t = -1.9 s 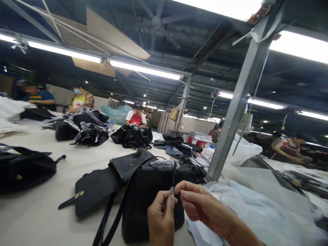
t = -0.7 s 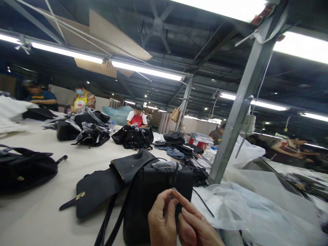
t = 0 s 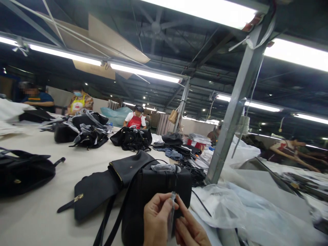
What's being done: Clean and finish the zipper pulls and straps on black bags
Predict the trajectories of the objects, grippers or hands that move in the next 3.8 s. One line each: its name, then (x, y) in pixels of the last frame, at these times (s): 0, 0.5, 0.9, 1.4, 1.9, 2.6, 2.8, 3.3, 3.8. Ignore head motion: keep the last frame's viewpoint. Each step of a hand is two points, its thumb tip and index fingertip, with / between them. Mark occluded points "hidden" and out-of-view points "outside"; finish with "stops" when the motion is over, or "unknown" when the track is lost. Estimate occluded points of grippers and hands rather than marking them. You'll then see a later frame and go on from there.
small clear plastic sleeve: (172, 212) (170, 217) (167, 215) (175, 219) (175, 221) (171, 201) (170, 212) (172, 212) (171, 217)
left hand: (174, 196)/(174, 198) (175, 200)/(172, 200) (170, 197)/(169, 199) (170, 207)/(169, 199) (170, 198)/(169, 208) (169, 209)/(176, 205) (170, 206)/(169, 209) (174, 205)/(169, 209) (174, 209)/(164, 212)
right hand: (178, 217)/(173, 196) (179, 223)/(171, 209) unknown

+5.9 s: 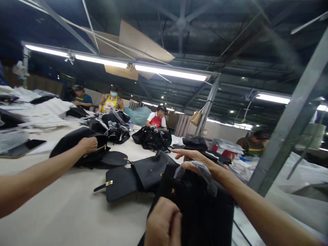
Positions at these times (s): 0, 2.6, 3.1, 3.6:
black backpack with plastic-wrapped handle: (192, 212) hidden (186, 227) (184, 227)
right hand: (183, 164)/(173, 151) (252, 216)/(252, 230) unknown

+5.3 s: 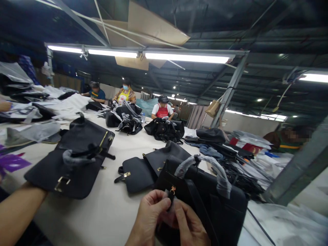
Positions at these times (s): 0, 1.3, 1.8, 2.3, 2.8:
small clear plastic sleeve: (169, 213) (167, 211) (167, 203) (162, 210) (165, 209)
left hand: (173, 199)/(167, 202) (171, 199)/(164, 205) (174, 203)/(163, 205) (166, 192)/(165, 205) (169, 197)/(163, 207)
right hand: (178, 203)/(172, 201) (173, 195)/(167, 200) (171, 193)/(166, 200) stops

